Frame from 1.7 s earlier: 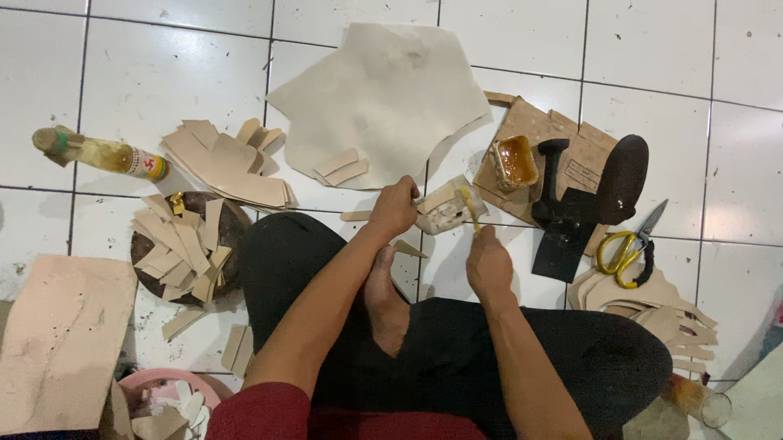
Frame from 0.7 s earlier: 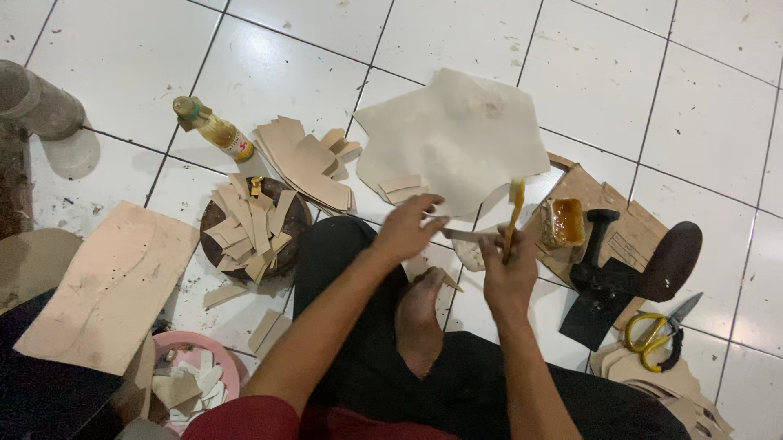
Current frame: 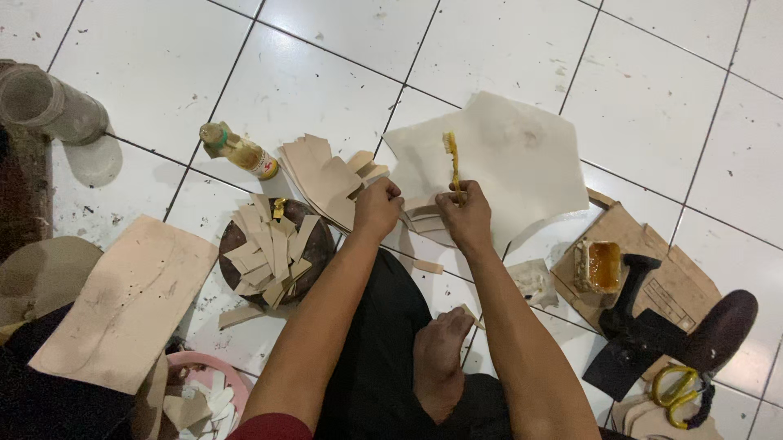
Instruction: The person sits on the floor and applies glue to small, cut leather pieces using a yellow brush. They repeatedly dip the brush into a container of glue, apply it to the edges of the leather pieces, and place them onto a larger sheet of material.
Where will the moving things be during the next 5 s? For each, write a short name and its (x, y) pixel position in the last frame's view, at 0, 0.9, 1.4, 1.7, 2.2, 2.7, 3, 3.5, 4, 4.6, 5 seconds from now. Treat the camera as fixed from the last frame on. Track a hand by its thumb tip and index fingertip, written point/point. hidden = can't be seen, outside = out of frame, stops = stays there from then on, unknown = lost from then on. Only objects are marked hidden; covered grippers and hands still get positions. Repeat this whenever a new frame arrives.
yellow glue brush: (454, 165) (448, 167) (454, 164) (469, 165) (521, 271) (534, 298) (545, 292) (607, 283) (616, 305) (563, 317) (521, 303)
small beige leather strip: hidden hidden hidden hidden hidden hidden hidden (291, 263) (458, 273) (515, 277) (513, 276)
left hand: (400, 199)/(396, 196) (397, 195)/(393, 194) (403, 200)/(394, 194) (397, 197)/(393, 196) (401, 201)/(394, 185) (318, 253)/(316, 243) (285, 262)/(270, 246) (299, 262)/(299, 254) (456, 285)/(458, 257) (497, 289)/(503, 280) (495, 279)/(494, 274)
right hand: (440, 197)/(453, 187) (438, 198)/(453, 191) (428, 198)/(459, 192) (448, 194)/(467, 193) (520, 300)/(519, 300) (531, 329)/(530, 329) (537, 326)/(541, 318) (608, 310)/(610, 310) (620, 339)/(625, 336) (572, 356)/(563, 345) (533, 332)/(526, 332)

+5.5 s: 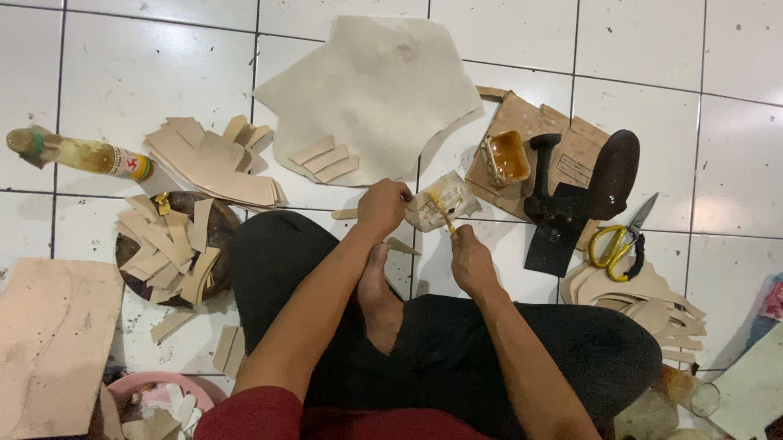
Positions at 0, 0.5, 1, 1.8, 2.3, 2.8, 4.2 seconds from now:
yellow glue brush: (443, 213) (434, 217) (473, 198) (529, 187) (462, 239) (450, 223) (462, 210)
right hand: (458, 235)/(456, 240) (453, 238)/(453, 245) (483, 225)/(484, 230) (540, 216)/(544, 216) (483, 261)/(483, 258) (465, 243)/(462, 242) (476, 231)/(472, 238)

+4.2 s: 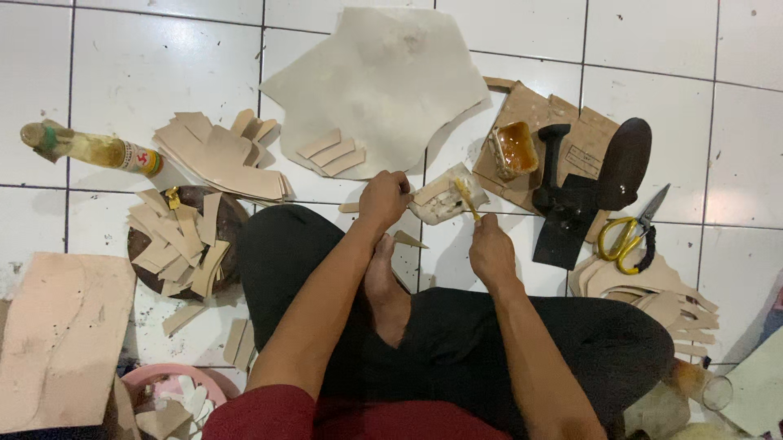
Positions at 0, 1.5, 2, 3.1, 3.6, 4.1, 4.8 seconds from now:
yellow glue brush: (469, 202) (471, 202) (451, 224) (466, 183) (471, 180) (461, 189) (488, 187)
small beige leather strip: (431, 191) (431, 191) (432, 191) (442, 172) (446, 165) (442, 167) (442, 172)
left hand: (406, 198)/(405, 193) (407, 197)/(406, 194) (408, 197)/(407, 194) (418, 197)/(413, 192) (416, 198)/(415, 196) (435, 177)/(436, 153) (436, 180)/(439, 178)
right hand: (483, 223)/(479, 230) (481, 228)/(479, 232) (467, 248)/(468, 251) (464, 205)/(460, 208) (463, 204)/(456, 204) (456, 212)/(450, 213) (466, 200)/(468, 213)

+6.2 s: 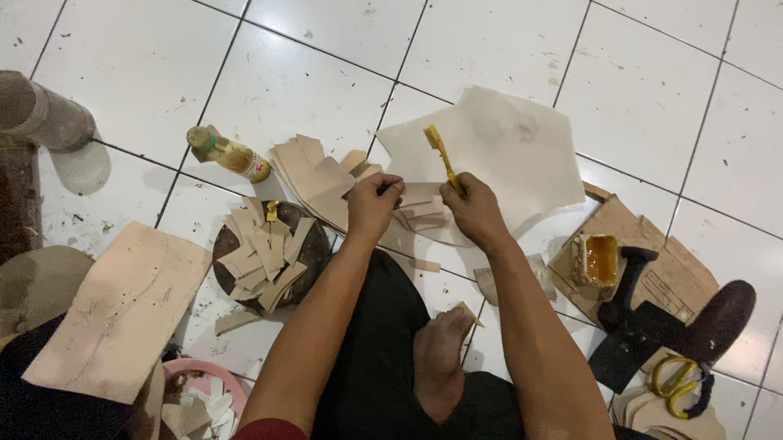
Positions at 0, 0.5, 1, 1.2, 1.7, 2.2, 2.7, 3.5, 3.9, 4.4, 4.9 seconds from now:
yellow glue brush: (443, 156) (426, 161) (420, 160) (421, 158) (435, 145) (476, 152) (544, 281) (614, 284) (612, 285) (560, 329) (533, 298)
small beige leather strip: (421, 189) (411, 188) stops
small beige leather strip: hidden hidden hidden hidden hidden hidden hidden hidden (355, 262) (500, 278) (513, 273)
left hand: (402, 184)/(402, 181) (390, 187)/(384, 182) (387, 186)/(382, 182) (386, 186)/(382, 182) (393, 188)/(382, 181) (389, 189)/(380, 176) (374, 204)/(373, 205) (268, 248)/(248, 234) (363, 263)/(362, 256) (489, 282)/(489, 274) (495, 281)/(494, 276)
right hand: (441, 188)/(449, 195) (432, 182)/(437, 188) (428, 182)/(435, 188) (429, 182)/(436, 186) (414, 178)/(442, 175) (461, 177)/(473, 184) (541, 313)/(546, 314) (608, 314)/(612, 319) (612, 320)/(619, 312) (578, 368)/(570, 358) (541, 326)/(531, 327)

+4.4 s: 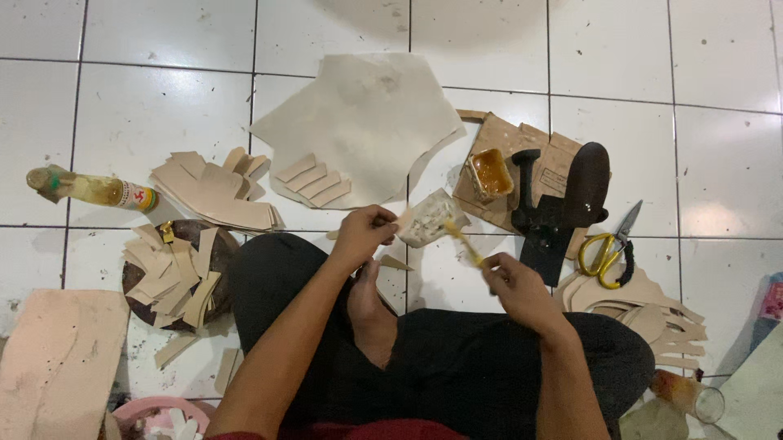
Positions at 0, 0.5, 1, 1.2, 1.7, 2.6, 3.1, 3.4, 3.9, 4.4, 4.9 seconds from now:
yellow glue brush: (466, 244) (446, 229) (432, 232) (442, 226) (428, 235) (456, 244) (503, 189) (507, 186) (446, 244) (440, 230) (464, 221)
small beige leather strip: (404, 220) (421, 213) stops
right hand: (489, 272)/(485, 267) (459, 250)/(455, 256) (448, 256)/(446, 262) (457, 247)/(455, 254) (443, 257)/(443, 266) (472, 263)/(474, 263) (512, 220)/(516, 216) (517, 212)/(519, 209) (465, 274)/(465, 267) (457, 255)/(454, 252) (475, 250)/(476, 246)

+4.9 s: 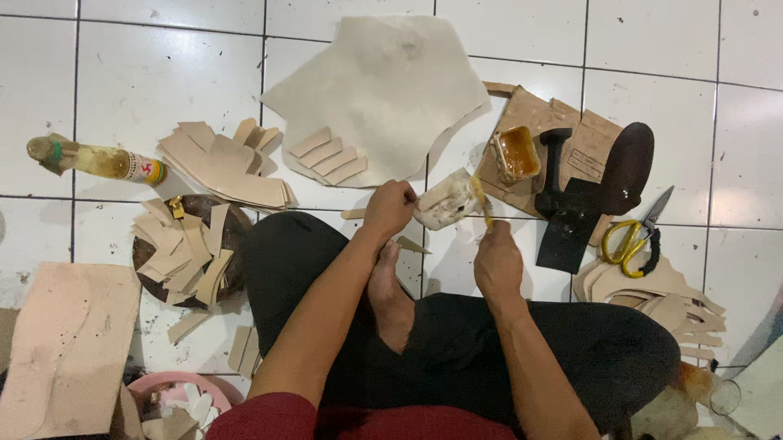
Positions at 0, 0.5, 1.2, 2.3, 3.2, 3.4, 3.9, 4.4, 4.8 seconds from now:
yellow glue brush: (483, 203) (436, 220) (451, 208) (465, 195) (472, 193) (478, 189) (442, 207) (488, 203) (463, 175)
small beige leather strip: (433, 196) (435, 194) (435, 195) (436, 193) (443, 189) (432, 175) (443, 215) (440, 213) (417, 199)
left hand: (410, 203)/(412, 202) (410, 204)/(411, 202) (412, 204)/(415, 201) (420, 207)/(415, 195) (430, 201)/(428, 196) (428, 187)/(423, 180) (444, 216)/(442, 206) (395, 198)/(402, 199) (392, 201)/(391, 200)
right hand: (494, 234)/(495, 229) (458, 246)/(455, 240) (470, 235)/(469, 232) (456, 219)/(473, 208) (464, 216)/(475, 210) (466, 212)/(478, 206) (450, 223)/(466, 207) (462, 215)/(473, 206) (434, 200)/(444, 189)

